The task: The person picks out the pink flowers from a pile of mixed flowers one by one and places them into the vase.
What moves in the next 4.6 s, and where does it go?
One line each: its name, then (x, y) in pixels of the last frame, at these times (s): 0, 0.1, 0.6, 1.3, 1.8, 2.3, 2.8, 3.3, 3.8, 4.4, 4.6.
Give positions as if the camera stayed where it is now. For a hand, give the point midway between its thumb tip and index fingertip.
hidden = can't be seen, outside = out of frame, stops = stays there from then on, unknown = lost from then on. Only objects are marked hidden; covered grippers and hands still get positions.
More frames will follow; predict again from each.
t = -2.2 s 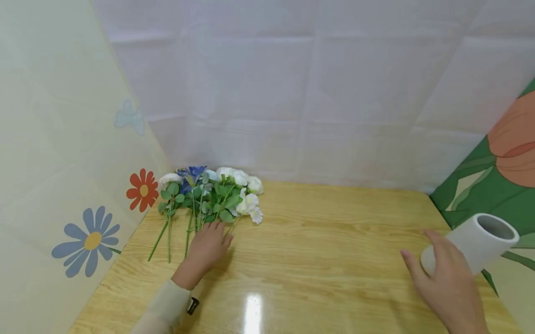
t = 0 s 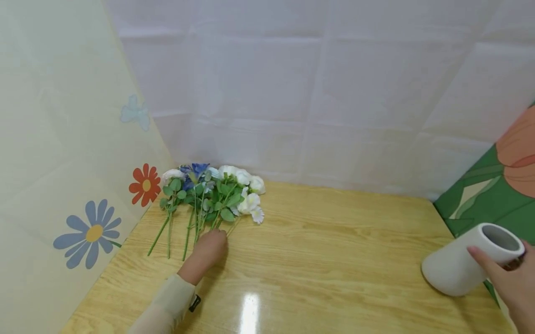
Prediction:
white ceramic vase: (466, 260) (466, 259) (458, 257) (439, 258) (426, 258) (409, 256) (396, 256) (381, 257) (369, 259) (353, 260) (349, 261)
white flower with thin leafless stem: (245, 208) (245, 208) (246, 207) (252, 203) (262, 200) (269, 198) (271, 196) (275, 192) (278, 190) (276, 195) (276, 196)
left hand: (231, 244) (232, 243) (233, 241) (245, 237) (258, 235) (270, 232) (273, 228) (280, 223) stops
right hand: (503, 239) (500, 238) (480, 240) (457, 240) (448, 240) (437, 240) (417, 240) (407, 240) (392, 242) (374, 244) (370, 244)

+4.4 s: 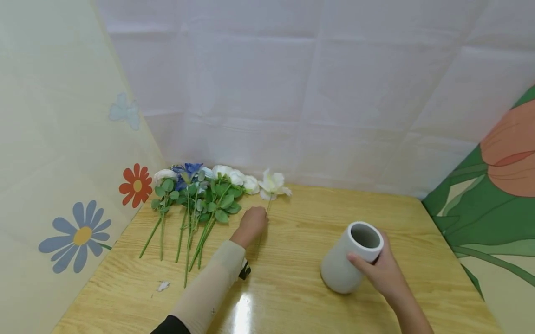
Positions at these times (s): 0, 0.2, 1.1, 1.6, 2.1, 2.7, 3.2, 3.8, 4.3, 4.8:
white ceramic vase: (349, 258) (345, 258) (334, 259) stops
white rose with leafy stem: (225, 197) (225, 197) (225, 197) (225, 197) (225, 197) (226, 196) (226, 194) (239, 192) (256, 193) (259, 200)
left hand: (278, 223) (278, 222) (258, 217) (237, 217) (228, 219) (219, 220) (221, 224) (240, 220) (257, 219) (263, 224)
right hand: (368, 241) (364, 242) (352, 244) (347, 245) stops

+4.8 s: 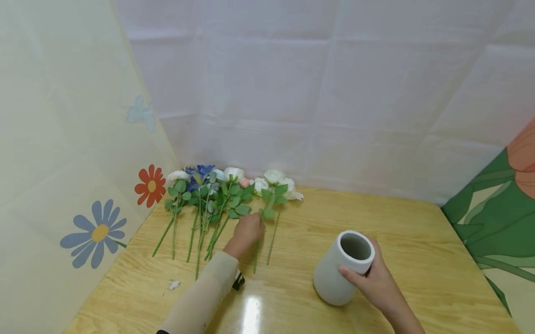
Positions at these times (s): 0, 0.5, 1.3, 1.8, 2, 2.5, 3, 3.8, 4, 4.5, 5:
left hand: (273, 227) (256, 222) (236, 220) (236, 224) (238, 225) (242, 225) (241, 222) (241, 217) (242, 218) (242, 218) (240, 224)

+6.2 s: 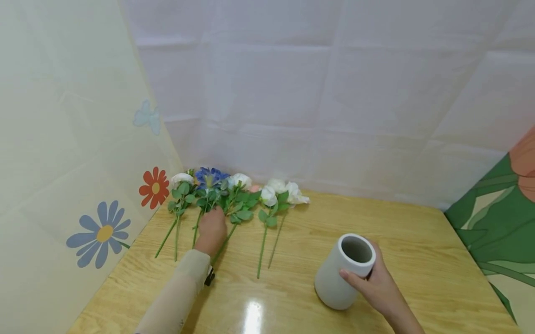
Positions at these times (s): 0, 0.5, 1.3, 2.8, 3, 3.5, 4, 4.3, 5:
white rose with leafy stem: (232, 196) (237, 195) (264, 194) (284, 205) (286, 205) (290, 207) stops
left hand: (230, 217) (237, 215) (270, 213) (289, 230) (292, 229) (298, 230) (272, 216) (254, 211) (236, 216)

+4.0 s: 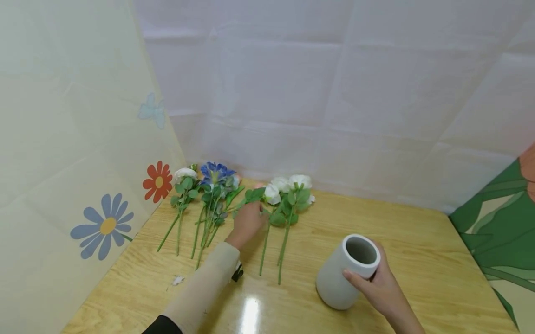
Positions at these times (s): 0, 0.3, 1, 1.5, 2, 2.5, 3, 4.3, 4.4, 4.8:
white rose with leafy stem: (257, 198) (257, 198) (257, 198) (249, 202) (252, 192) (259, 184) (264, 179) (276, 198) stops
left hand: (275, 214) (257, 208) (238, 213) (237, 214) (247, 203) (258, 195) (269, 194) (281, 223) stops

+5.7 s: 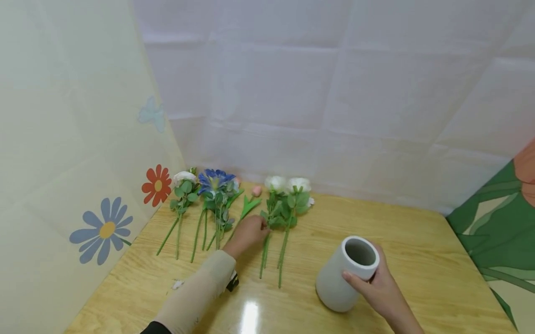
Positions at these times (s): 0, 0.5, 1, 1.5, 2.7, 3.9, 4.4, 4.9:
left hand: (278, 232) (277, 232) (279, 229) (275, 233) (268, 223) (251, 221) stops

